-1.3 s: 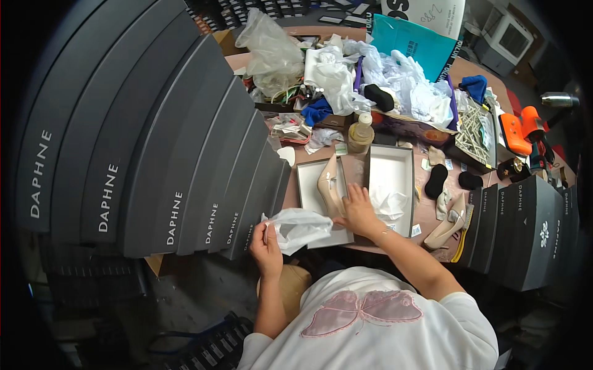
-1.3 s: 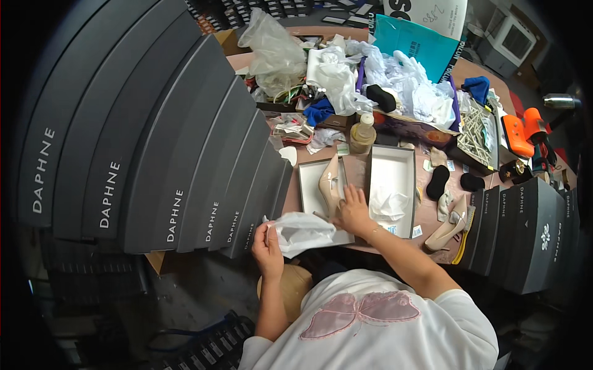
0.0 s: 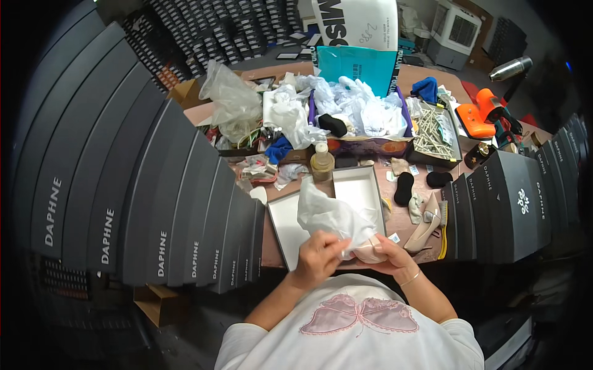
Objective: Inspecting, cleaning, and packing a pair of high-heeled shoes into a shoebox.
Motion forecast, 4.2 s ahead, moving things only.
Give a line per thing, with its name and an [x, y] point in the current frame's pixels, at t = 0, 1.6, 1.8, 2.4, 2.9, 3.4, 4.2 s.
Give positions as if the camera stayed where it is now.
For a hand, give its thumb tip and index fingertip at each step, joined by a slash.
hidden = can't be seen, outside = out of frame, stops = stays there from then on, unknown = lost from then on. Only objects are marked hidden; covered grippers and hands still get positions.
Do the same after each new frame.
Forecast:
beige high-heeled shoe: [359, 242] [423, 219] [433, 216] hidden hidden hidden hidden
beige high-heeled shoe: [424, 228] [424, 228] [424, 228] [424, 228] [425, 227] [383, 220] [383, 210]
white shoe dust bag: [332, 217] [413, 228] [426, 216] [362, 238] [362, 238] [362, 238] hidden
white shoe dust bag: hidden [354, 212] [361, 223] [350, 210] [355, 199] [350, 194] [380, 198]
left hand: [339, 250]/[347, 238] [372, 231]/[378, 201] [357, 203]/[358, 196] [346, 205]/[348, 200] [347, 190]/[347, 186] [346, 203]/[349, 196] [398, 245]/[405, 234]
right hand: [377, 245]/[357, 232] [415, 235]/[406, 229] [425, 224]/[420, 215] [358, 224]/[358, 213] [407, 251]/[420, 238] [421, 217]/[392, 216] [389, 218]/[384, 206]

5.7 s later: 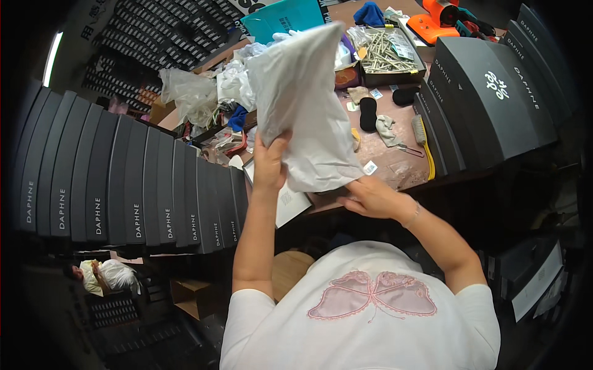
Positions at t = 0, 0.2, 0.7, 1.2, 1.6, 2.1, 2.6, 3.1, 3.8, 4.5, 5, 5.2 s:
beige high-heeled shoe: [283, 106] [325, 143] [320, 139] [297, 144] [311, 134] [319, 142] [320, 151] [305, 137] hidden hidden hidden hidden
white shoe dust bag: [304, 111] [333, 145] [304, 125] [270, 128] [297, 145] [296, 135] [295, 150] [270, 114] [271, 101] [259, 105] [281, 103] [314, 102]
left hand: [289, 134]/[282, 117] [300, 167]/[294, 136] [305, 168]/[311, 163] [290, 168]/[307, 158] [303, 165]/[309, 153] [317, 182]/[322, 164] [322, 188]/[324, 165] [299, 167]/[302, 138] [286, 148]/[292, 142] [279, 132]/[281, 124] [255, 111]/[267, 113] [319, 129]/[316, 128]
right hand: [345, 192]/[337, 166] [410, 170]/[388, 148] [335, 179]/[350, 152] [321, 166]/[327, 161] [320, 138]/[319, 121] [350, 171]/[342, 162] [327, 195]/[323, 182] [324, 141]/[322, 136] [354, 115]/[353, 120] [284, 124]/[283, 123] [323, 159]/[327, 142] [348, 145]/[351, 117]

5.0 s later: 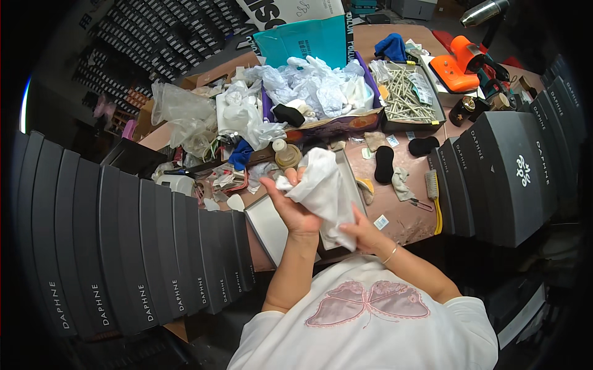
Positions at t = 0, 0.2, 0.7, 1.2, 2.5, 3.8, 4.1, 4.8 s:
beige high-heeled shoe: hidden hidden hidden [306, 216] [313, 222] [340, 236] [338, 230] [325, 201]
white shoe dust bag: [321, 191] [321, 191] [326, 218] [307, 216] [316, 224] [297, 220] [288, 206] [314, 196]
white shoe dust bag: [324, 192] [351, 178] [318, 191] stops
left hand: [279, 179]/[292, 182] [336, 186]/[332, 184] [322, 221]/[322, 212] [296, 220]/[296, 208] [289, 210]/[292, 202] [298, 235]/[270, 213] [292, 242]/[285, 225] [346, 250]/[352, 234]
right hand: [342, 226]/[343, 200] [366, 208]/[373, 178] [340, 221]/[337, 204] [335, 236]/[334, 205] [350, 248]/[347, 228] [367, 222]/[351, 232] [367, 213]/[348, 223] [343, 221]/[332, 212]

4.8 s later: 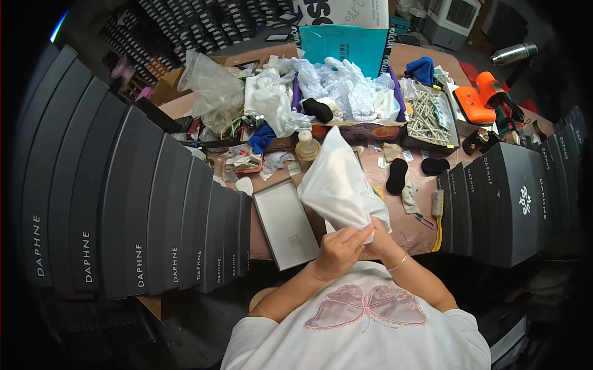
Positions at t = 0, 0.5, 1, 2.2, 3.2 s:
beige high-heeled shoe: [345, 196] [362, 213] [324, 200] hidden hidden
white shoe dust bag: [341, 187] [352, 205] [330, 210] [341, 222] hidden
dark gray shoebox with white interior: [345, 203] [345, 203] [345, 203] [346, 211] [514, 202]
dark gray shoebox lid: [286, 224] [286, 224] [286, 224] [306, 219] [533, 178]
left hand: [360, 245]/[371, 228] [372, 255]/[387, 241] [318, 232]/[320, 223] [304, 265]/[309, 251] [430, 263]/[442, 235]
right hand: [359, 217]/[349, 208] [369, 223]/[360, 209] [330, 250]/[326, 232] [365, 239]/[377, 215] [553, 217]/[546, 201]

